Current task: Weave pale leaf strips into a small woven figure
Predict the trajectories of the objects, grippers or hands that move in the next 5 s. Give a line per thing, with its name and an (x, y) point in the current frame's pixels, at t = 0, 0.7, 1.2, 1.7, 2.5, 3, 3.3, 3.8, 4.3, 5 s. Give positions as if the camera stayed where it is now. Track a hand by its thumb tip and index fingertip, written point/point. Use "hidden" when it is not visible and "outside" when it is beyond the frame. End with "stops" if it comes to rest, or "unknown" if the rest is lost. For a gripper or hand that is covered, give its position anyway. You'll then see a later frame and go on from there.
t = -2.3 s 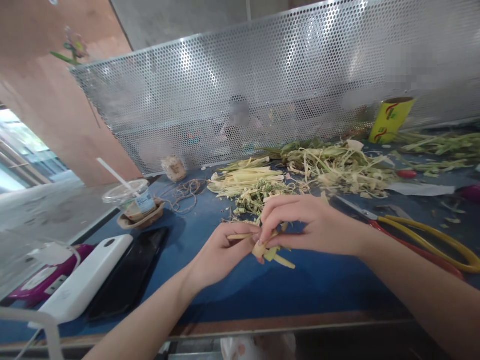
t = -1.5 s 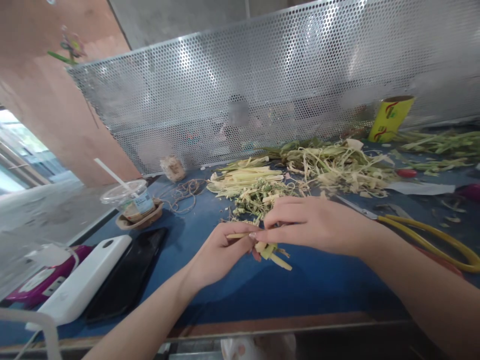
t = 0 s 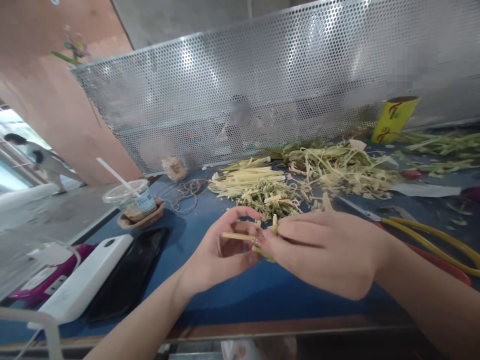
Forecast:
pale woven leaf figure: (261, 243) (254, 226) (260, 226) (260, 220) (262, 209) (254, 228) (249, 228) (246, 218) (242, 216) (254, 227)
left hand: (266, 252)/(263, 219) (260, 229)/(238, 180) (261, 231)/(243, 184) (256, 223)/(238, 182) (254, 226)/(247, 194) (252, 212)/(257, 207) (245, 209)/(252, 206) (236, 204)/(241, 206) (225, 197)/(229, 201) (242, 210)/(241, 202)
right hand: (289, 261)/(271, 249) (276, 231)/(254, 225) (281, 247)/(255, 245) (267, 229)/(260, 187) (267, 211)/(266, 206) (251, 240)/(260, 234) (264, 224)/(272, 232) (253, 233)/(266, 215) (268, 225)/(286, 209) (252, 239)/(240, 218)

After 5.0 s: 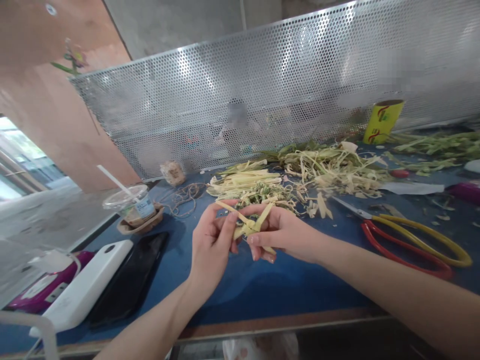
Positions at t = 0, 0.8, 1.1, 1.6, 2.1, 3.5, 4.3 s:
pale woven leaf figure: (251, 227) (255, 217) (256, 227) (258, 230) (248, 226) (259, 215) (259, 215)
left hand: (239, 211)/(238, 204) (258, 222)/(257, 213) (265, 227)/(264, 220) (261, 225)/(262, 237) (257, 225)/(253, 232) (250, 219)/(240, 191) (263, 232)/(254, 207)
right hand: (248, 238)/(238, 220) (261, 204)/(246, 190) (259, 212)/(241, 205) (264, 199)/(248, 205) (265, 233)/(288, 240) (255, 222)/(258, 218) (263, 199)/(258, 202)

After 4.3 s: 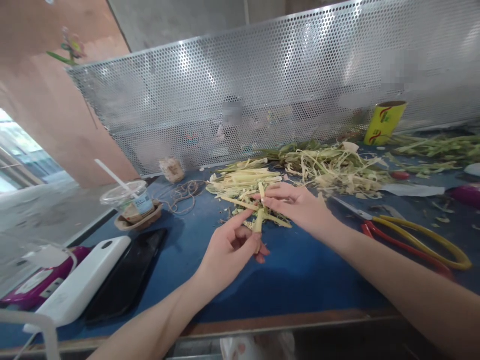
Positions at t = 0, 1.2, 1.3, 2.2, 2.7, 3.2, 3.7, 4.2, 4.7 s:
pale woven leaf figure: (260, 214) (250, 224) (249, 224) (244, 223) (247, 236) (251, 224) (253, 229) (252, 231) (248, 222)
left hand: (264, 232)/(255, 206) (257, 218)/(259, 224) (261, 221)/(257, 222) (246, 210)/(254, 219) (246, 221)/(248, 237) (269, 252)/(256, 204) (257, 232)/(254, 225) (252, 230)/(253, 224) (249, 227)/(242, 196)
right hand: (265, 198)/(259, 201) (264, 209)/(268, 214) (262, 226)/(270, 229) (270, 211)/(270, 217) (260, 238)/(267, 232) (259, 232)/(269, 228) (255, 244)/(263, 240) (259, 242)/(274, 251) (264, 243)/(272, 247)

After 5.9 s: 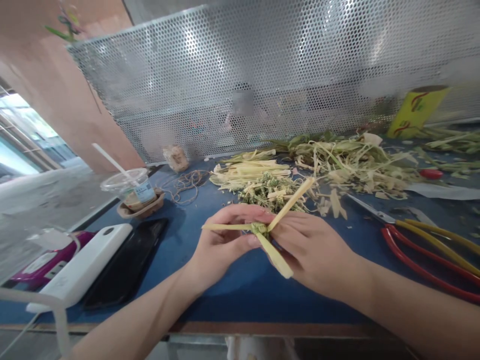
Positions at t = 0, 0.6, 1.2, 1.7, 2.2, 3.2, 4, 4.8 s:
pale woven leaf figure: (261, 231) (254, 215) (256, 221) (257, 219) (257, 213) (258, 214) (257, 220) (245, 206)
left hand: (262, 237)/(264, 213) (244, 212)/(248, 189) (268, 225)/(270, 214) (266, 219)/(272, 212) (259, 209)/(260, 188) (273, 218)/(278, 233) (270, 222)/(268, 226) (249, 203)/(251, 199)
right hand: (268, 240)/(266, 243) (267, 215)/(260, 214) (264, 214)/(266, 214) (271, 200)/(267, 203) (257, 225)/(253, 217) (266, 209)/(262, 211) (270, 208)/(270, 211) (268, 227)/(258, 223)

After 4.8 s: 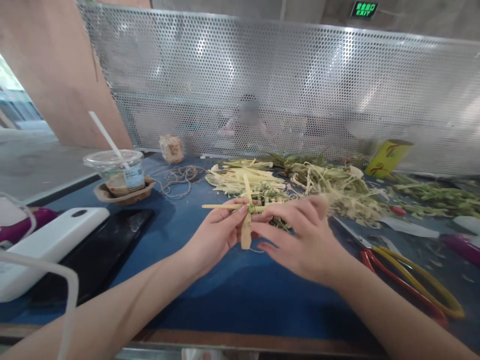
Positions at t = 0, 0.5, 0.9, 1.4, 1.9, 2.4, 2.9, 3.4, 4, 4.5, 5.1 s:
pale woven leaf figure: (249, 210) (250, 212) (249, 209) (256, 211) (255, 214) (259, 219) (254, 215) (257, 217) (259, 217) (264, 221) (266, 220)
left hand: (253, 207)/(255, 204) (260, 212)/(254, 205) (256, 208)/(252, 204) (259, 213)/(259, 202) (262, 221)/(263, 206) (262, 221)/(265, 210) (260, 215)/(260, 206) (261, 219)/(259, 208) (261, 219)/(264, 207) (269, 227)/(272, 219) (271, 222)/(274, 216)
right hand: (269, 234)/(260, 228) (268, 235)/(258, 236) (270, 229)/(263, 230) (283, 216)/(268, 219) (277, 217)/(267, 216) (272, 218)/(268, 213) (272, 227)/(261, 216) (278, 230)/(266, 234) (273, 220)/(273, 214) (268, 227)/(277, 224) (283, 222)/(273, 226)

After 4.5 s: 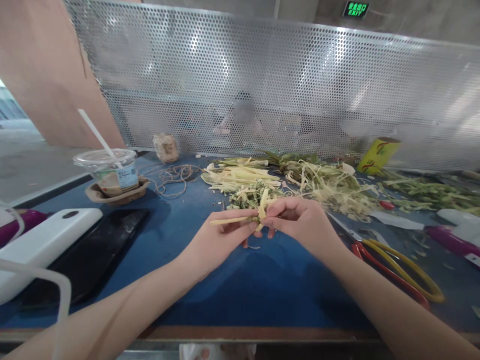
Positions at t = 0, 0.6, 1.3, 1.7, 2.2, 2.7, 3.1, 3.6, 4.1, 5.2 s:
pale woven leaf figure: (259, 217) (262, 216) (256, 217) (257, 216) (251, 215) (262, 228) (261, 234) (261, 231) (262, 227) (263, 224)
left hand: (265, 223)/(268, 215) (267, 218)/(269, 212) (260, 221)/(263, 235) (261, 218)/(262, 234) (259, 221)/(259, 237) (262, 231)/(265, 247) (257, 225)/(262, 241) (257, 220)/(258, 238) (258, 220)/(261, 238) (261, 232)/(260, 217)
right hand: (263, 223)/(273, 220) (278, 218)/(268, 221) (269, 226)/(258, 224) (270, 219)/(269, 219) (271, 229)/(257, 204) (267, 228)/(253, 215) (276, 232)/(259, 227) (279, 230)/(262, 224) (279, 243)/(271, 243) (287, 227)/(274, 233)

